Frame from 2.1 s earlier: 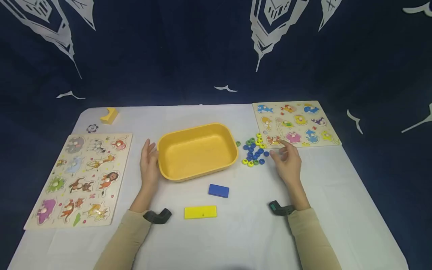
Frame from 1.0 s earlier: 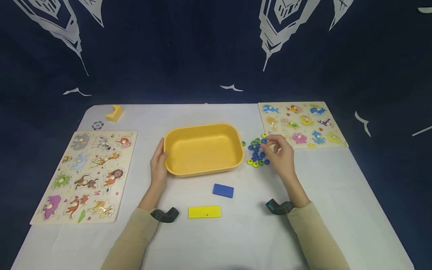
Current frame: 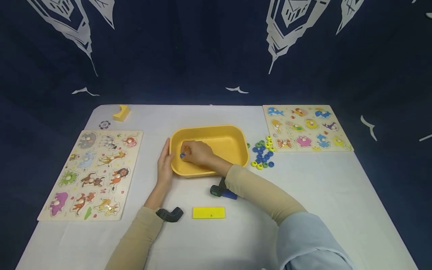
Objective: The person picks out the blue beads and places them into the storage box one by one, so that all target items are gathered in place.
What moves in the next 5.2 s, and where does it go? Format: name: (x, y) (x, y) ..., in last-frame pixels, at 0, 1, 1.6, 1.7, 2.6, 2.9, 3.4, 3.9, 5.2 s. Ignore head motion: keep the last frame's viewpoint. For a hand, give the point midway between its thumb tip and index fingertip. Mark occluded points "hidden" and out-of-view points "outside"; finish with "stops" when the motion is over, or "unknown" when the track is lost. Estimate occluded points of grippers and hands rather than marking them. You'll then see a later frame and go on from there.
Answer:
blue bead: (271, 164) (271, 164) (271, 163) (272, 163) (189, 144) (187, 149) stops
blue bead: (270, 154) (270, 154) (270, 154) (270, 154) (270, 154) (270, 154) (270, 154) hidden (260, 141)
right hand: (187, 155) (279, 155) (276, 163) (277, 163) (194, 144) (192, 150) (198, 140) (268, 143) (263, 141)

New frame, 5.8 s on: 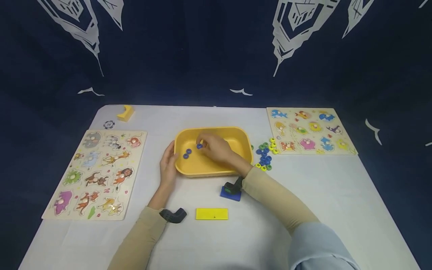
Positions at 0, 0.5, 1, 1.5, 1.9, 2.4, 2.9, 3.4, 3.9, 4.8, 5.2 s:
blue bead: (199, 146) (193, 154) stops
blue bead: (269, 158) (269, 158) (269, 158) (269, 158) (270, 158) (266, 148) (212, 144) (197, 150) stops
right hand: (204, 147) (197, 153) (247, 148) (279, 155) (275, 157) (270, 149) (216, 145) (202, 149) (227, 139) (271, 161) (271, 161)

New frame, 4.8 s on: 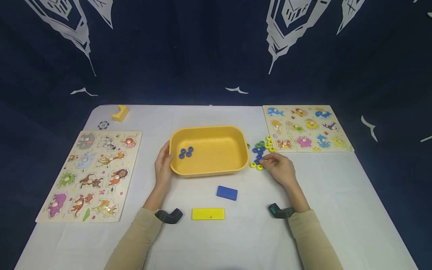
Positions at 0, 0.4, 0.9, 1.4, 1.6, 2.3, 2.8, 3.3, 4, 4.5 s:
blue bead: (261, 161) (262, 160) (244, 141) (198, 150) (192, 154) stops
blue bead: (257, 161) (257, 161) (257, 161) (257, 161) (257, 161) (257, 161) (257, 161) (257, 161) (229, 136) (198, 146)
right hand: (267, 160) (268, 160) (248, 141) (202, 150) (198, 153) (243, 149) (261, 160) (261, 162) (232, 137) (202, 146)

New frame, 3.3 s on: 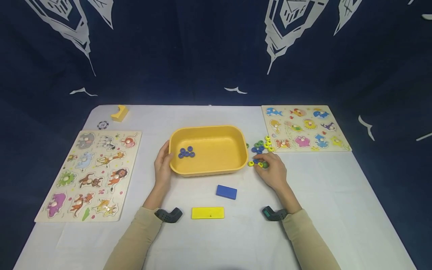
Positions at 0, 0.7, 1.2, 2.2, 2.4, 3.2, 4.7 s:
blue bead: (256, 160) (228, 136) (198, 146) (194, 149) stops
blue bead: (258, 156) (258, 156) (258, 156) hidden hidden (260, 154) (197, 153)
right hand: (260, 162) (231, 137) (202, 146) (252, 144) (261, 149) (264, 153) (209, 145)

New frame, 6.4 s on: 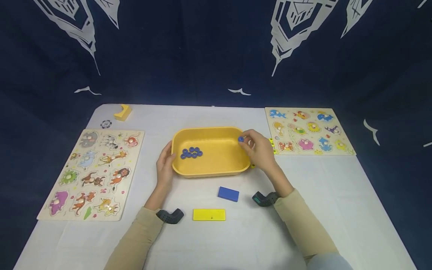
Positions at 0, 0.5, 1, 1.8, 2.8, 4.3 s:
blue bead: (241, 140) (205, 145) (201, 150) stops
blue bead: (264, 150) (264, 150) (264, 150) hidden (265, 145) (203, 154)
right hand: (245, 139) (210, 145) (207, 146) (267, 144) (269, 145) (220, 146)

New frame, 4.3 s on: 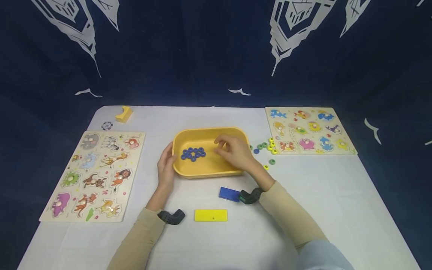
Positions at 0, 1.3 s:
right hand: (220, 146) (262, 150)

